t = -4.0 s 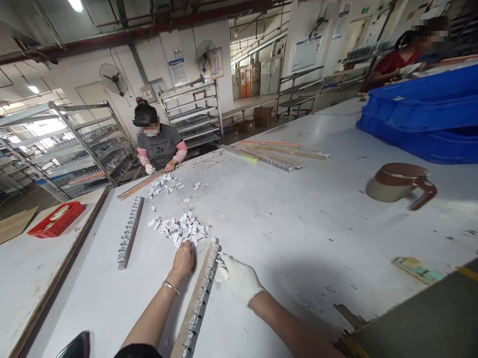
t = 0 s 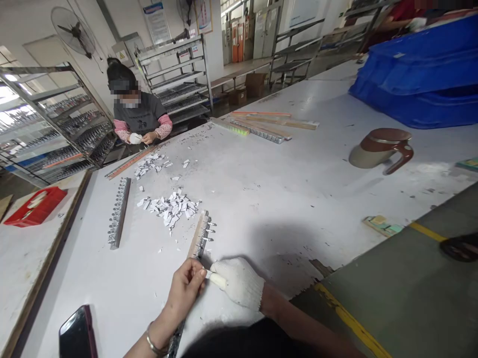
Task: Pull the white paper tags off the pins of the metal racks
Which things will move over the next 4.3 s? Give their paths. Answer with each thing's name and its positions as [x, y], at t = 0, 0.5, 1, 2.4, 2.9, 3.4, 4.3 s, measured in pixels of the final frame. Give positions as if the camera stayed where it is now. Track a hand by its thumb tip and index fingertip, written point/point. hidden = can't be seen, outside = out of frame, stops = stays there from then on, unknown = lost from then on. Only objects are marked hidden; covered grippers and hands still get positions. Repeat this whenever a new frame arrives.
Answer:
long metal pin rack: [190, 283] [185, 281] [192, 263] [186, 288] [187, 278] [189, 277] [190, 272]
left hand: [206, 270]/[202, 279] [200, 261]/[195, 249] [191, 215]/[195, 216] [198, 261]/[194, 252] [200, 264]/[195, 257] [193, 250]/[189, 244] [162, 228]/[162, 228]
right hand: [211, 278]/[217, 285] [208, 255]/[209, 255] [211, 246]/[209, 245] unknown

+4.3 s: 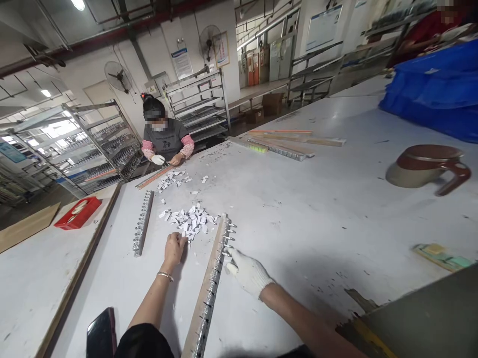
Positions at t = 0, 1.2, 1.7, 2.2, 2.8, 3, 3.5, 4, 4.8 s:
white paper tag: hidden hidden hidden hidden [212, 279] [220, 295] [223, 278] hidden hidden
left hand: [182, 239]/[182, 239] [221, 277]/[223, 286] [221, 272]/[214, 267] [186, 236]/[186, 238] [211, 278]/[211, 285] [215, 291]/[210, 302] [217, 277]/[215, 276] [220, 283]/[214, 270] [192, 248]/[194, 252]
right hand: [232, 263]/[225, 252] [227, 290]/[229, 292] unknown

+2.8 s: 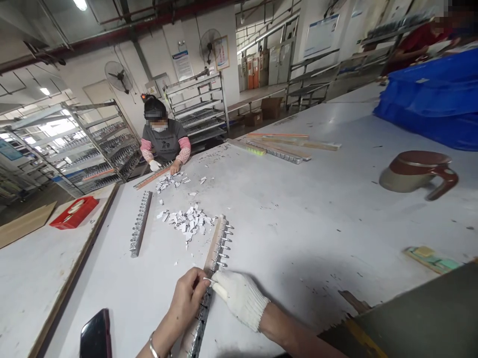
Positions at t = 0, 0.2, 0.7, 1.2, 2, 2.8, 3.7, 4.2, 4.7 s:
long metal pin rack: [207, 285] [207, 285] [207, 285] [203, 289] [206, 287] [207, 286] [207, 286] [204, 295] [204, 290]
white paper tag: [208, 280] [216, 296] [220, 279] hidden hidden hidden hidden hidden hidden
white paper tag: hidden hidden hidden hidden [188, 243] [221, 290] [220, 298] hidden hidden
left hand: [208, 279]/[207, 286] [212, 292]/[206, 303] [213, 279]/[212, 277] [216, 284]/[210, 271] [189, 249]/[191, 253] [215, 283]/[210, 292] [217, 294]/[216, 303] [215, 291]/[204, 278] [213, 293]/[205, 282]
right hand: [214, 284]/[215, 288] [218, 303]/[222, 306] [224, 289]/[227, 292] [220, 281]/[222, 282] [218, 268]/[214, 260] [226, 292]/[222, 294] [222, 331]/[223, 311] [223, 285]/[226, 286] unknown

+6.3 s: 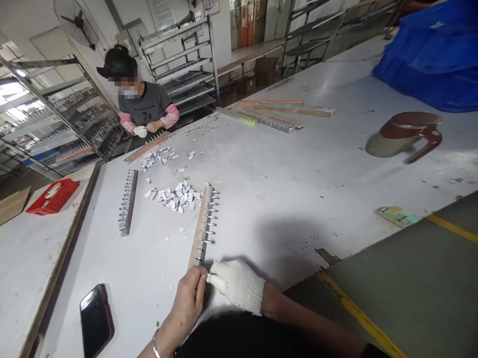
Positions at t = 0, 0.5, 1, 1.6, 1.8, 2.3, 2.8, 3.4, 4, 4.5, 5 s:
long metal pin rack: [198, 256] [198, 255] [197, 254] [203, 234] [202, 238] [202, 236] stops
white paper tag: hidden hidden hidden hidden hidden hidden hidden [197, 262] [208, 272] [207, 274] hidden
left hand: [205, 274]/[207, 283] [202, 261]/[194, 255] [201, 263]/[195, 257] [202, 199]/[202, 193] [191, 210]/[191, 203] [178, 208]/[180, 205] [187, 194]/[191, 195] [195, 259]/[194, 267] [200, 269]/[200, 276] [205, 272]/[207, 281] [203, 255]/[196, 253]
right hand: [211, 284]/[215, 284] [210, 256]/[213, 258] [212, 262]/[210, 260] [216, 244]/[208, 235] [215, 244]/[209, 236] [215, 242]/[209, 235] [217, 243]/[210, 235] [204, 262]/[204, 267] [213, 274]/[214, 275] [212, 280]/[216, 284] [215, 250]/[216, 252]

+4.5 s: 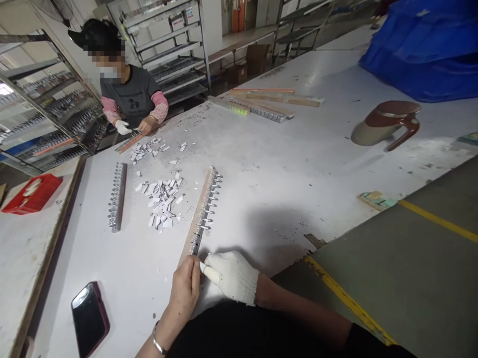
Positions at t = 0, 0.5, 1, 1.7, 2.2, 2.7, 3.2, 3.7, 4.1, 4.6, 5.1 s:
long metal pin rack: [197, 227] [198, 226] [197, 228] [195, 229] [199, 223] [199, 223] [197, 225] [197, 220] [198, 220] [200, 215] [200, 215]
white paper tag: hidden hidden hidden [151, 213] [194, 254] [203, 266] hidden hidden hidden hidden hidden
white paper tag: hidden hidden hidden hidden hidden hidden hidden hidden [183, 207] [202, 263] [203, 258]
left hand: [200, 264]/[202, 273] [197, 247]/[190, 245] [187, 236]/[185, 238] [150, 212]/[152, 214] [190, 252]/[188, 260] [198, 260]/[203, 266] [197, 254]/[190, 253] [178, 207]/[179, 207] [180, 212]/[184, 215] [198, 259]/[195, 269] [194, 250]/[198, 250]
right hand: [206, 271]/[210, 274] [208, 242]/[210, 244] [207, 240]/[207, 241] [212, 239]/[207, 236] [197, 254]/[199, 261] [207, 273]/[211, 271] [206, 253]/[205, 254] [205, 238]/[204, 235] [211, 233]/[205, 224] [207, 280]/[210, 270] [208, 257]/[210, 259]

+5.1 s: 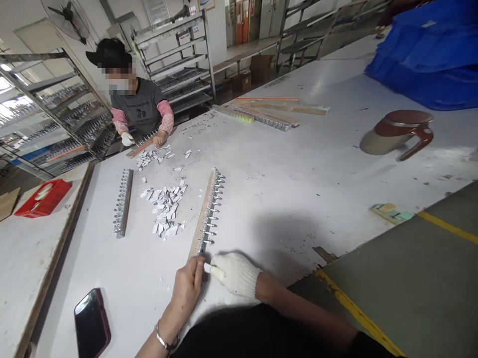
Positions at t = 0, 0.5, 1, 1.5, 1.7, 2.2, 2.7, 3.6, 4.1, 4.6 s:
white paper tag: hidden hidden hidden [169, 228] [161, 237] [200, 276] [208, 281] hidden hidden hidden
white paper tag: hidden hidden hidden hidden hidden hidden hidden hidden [186, 252] [203, 287]
left hand: [198, 259]/[202, 259] [191, 244]/[194, 253] [168, 232]/[172, 233] [168, 233]/[167, 232] [162, 237]/[163, 237] [196, 275]/[194, 284] [205, 280]/[205, 290] [186, 246]/[185, 254] [184, 253]/[185, 255] [196, 285]/[195, 295]
right hand: [211, 267]/[215, 269] [211, 256]/[211, 259] [212, 256]/[207, 250] [214, 257]/[208, 247] [210, 251]/[205, 243] [205, 281]/[209, 281] [211, 296]/[214, 292] [208, 264]/[208, 268] [206, 264]/[197, 249] [206, 291]/[213, 289]

